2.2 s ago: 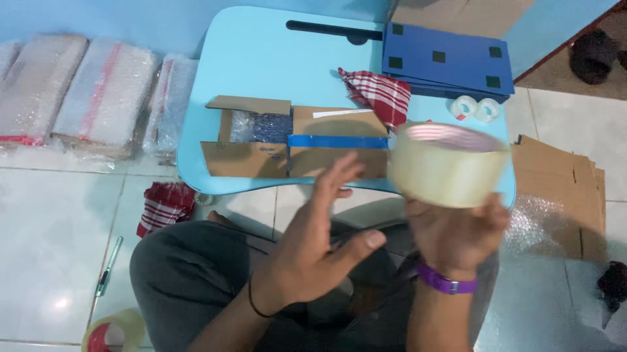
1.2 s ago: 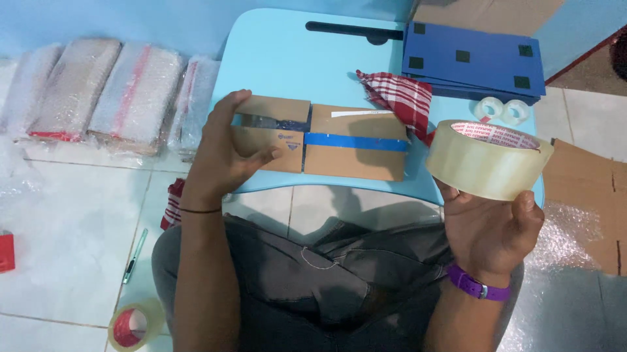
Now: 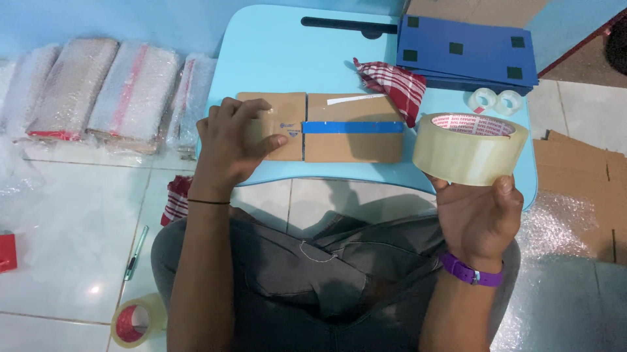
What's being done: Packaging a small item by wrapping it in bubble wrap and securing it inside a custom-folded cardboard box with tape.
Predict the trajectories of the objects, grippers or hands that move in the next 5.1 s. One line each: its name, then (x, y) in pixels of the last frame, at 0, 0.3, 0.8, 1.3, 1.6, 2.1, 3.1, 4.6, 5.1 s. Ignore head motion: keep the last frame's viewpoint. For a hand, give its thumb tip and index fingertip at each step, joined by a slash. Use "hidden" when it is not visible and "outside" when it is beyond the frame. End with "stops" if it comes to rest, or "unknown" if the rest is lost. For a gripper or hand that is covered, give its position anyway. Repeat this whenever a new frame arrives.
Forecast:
large clear packing tape roll: (470, 149) (472, 151) (561, 160) (544, 149) (532, 146) (528, 146) (426, 138) stops
red tape dispenser: (438, 138) (438, 138) (438, 138) (438, 138) (438, 138) (438, 138) (443, 140) (301, 148) (293, 152)
left hand: (285, 141)/(270, 115) (283, 132)/(277, 121) (281, 131)/(277, 99) (284, 142)/(269, 112) (280, 141)/(267, 109) (279, 142)/(266, 108) (267, 158)/(258, 131) (275, 169)/(254, 142) (292, 163)/(289, 134)
right hand: (502, 181)/(493, 140) (506, 182)/(493, 134) (552, 170)/(593, 158) (526, 155)/(580, 146) (541, 153)/(581, 147) (573, 162)/(587, 151) (435, 166)/(461, 158) (293, 172)/(312, 150) (305, 148)/(307, 149)

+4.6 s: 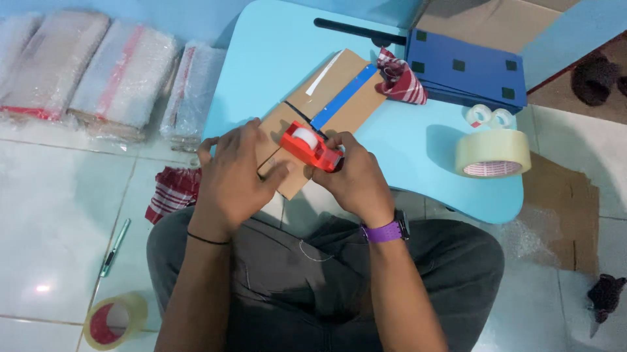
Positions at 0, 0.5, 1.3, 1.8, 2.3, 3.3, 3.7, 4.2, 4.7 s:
red tape dispenser: (311, 147) (307, 149) (313, 148) (316, 148) (304, 150) (268, 89) (254, 82) stops
left hand: (290, 166)/(271, 137) (307, 161)/(306, 132) (304, 161)/(303, 129) (306, 159)/(307, 132) (306, 161)/(304, 131) (269, 101)/(259, 70) (267, 104)/(259, 82) (275, 147)/(277, 157) (267, 156)/(265, 166)
right hand: (309, 169)/(326, 149) (326, 146)/(324, 148) (350, 158)/(352, 176) (345, 157)/(345, 173) (349, 160)/(346, 173) (300, 139)/(296, 154) (301, 141)/(297, 156) (296, 150)/(300, 170) (300, 167)/(309, 178)

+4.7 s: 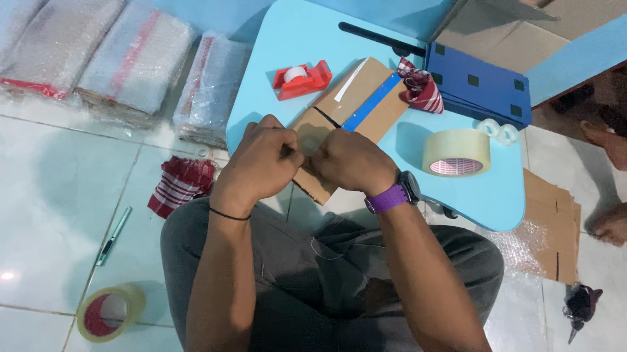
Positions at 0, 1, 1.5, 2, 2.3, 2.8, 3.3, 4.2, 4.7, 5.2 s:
cardboard box with blue tape: (343, 125) (341, 125) (343, 128) (344, 126) (329, 111) (338, 109) stops
left hand: (296, 150)/(291, 160) (280, 154)/(283, 145) (300, 161)/(287, 135) (299, 165)/(294, 132) (309, 184)/(304, 146) (320, 154)/(322, 128) (326, 160)/(333, 147) (339, 176)/(340, 179) (339, 167)/(336, 154) (340, 167)/(342, 151)
right hand: (323, 164)/(330, 175) (334, 181)/(310, 160) (329, 203)/(313, 170) (320, 206)/(319, 169) (360, 194)/(348, 163) (344, 191)/(352, 157) (361, 195)/(367, 166) (353, 192)/(349, 174) (361, 205)/(351, 168) (352, 204)/(348, 166)

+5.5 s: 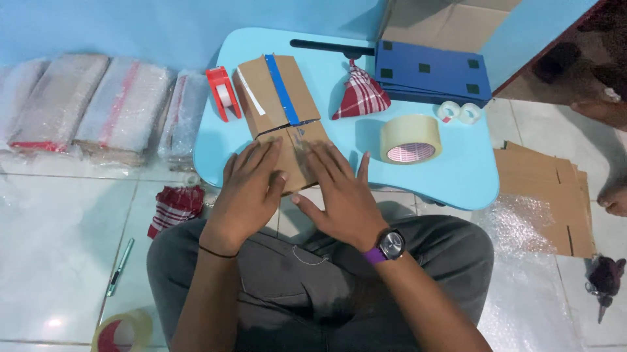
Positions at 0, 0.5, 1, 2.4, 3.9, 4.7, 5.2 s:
large clear packing tape roll: (410, 140) (410, 140) (410, 140) (410, 140) (354, 210) (383, 220) (379, 224)
left hand: (283, 171)/(280, 140) (252, 150)/(235, 114) (245, 130)/(217, 96) (494, 186)/(501, 140) (337, 236)/(352, 175) (353, 253)/(365, 199) (350, 263)/(361, 206)
right hand: (295, 194)/(305, 153) (281, 198)/(296, 149) (388, 219)/(387, 207) (376, 221)/(365, 209) (347, 217)/(356, 186) (386, 266)/(401, 200) (387, 270)/(397, 201)

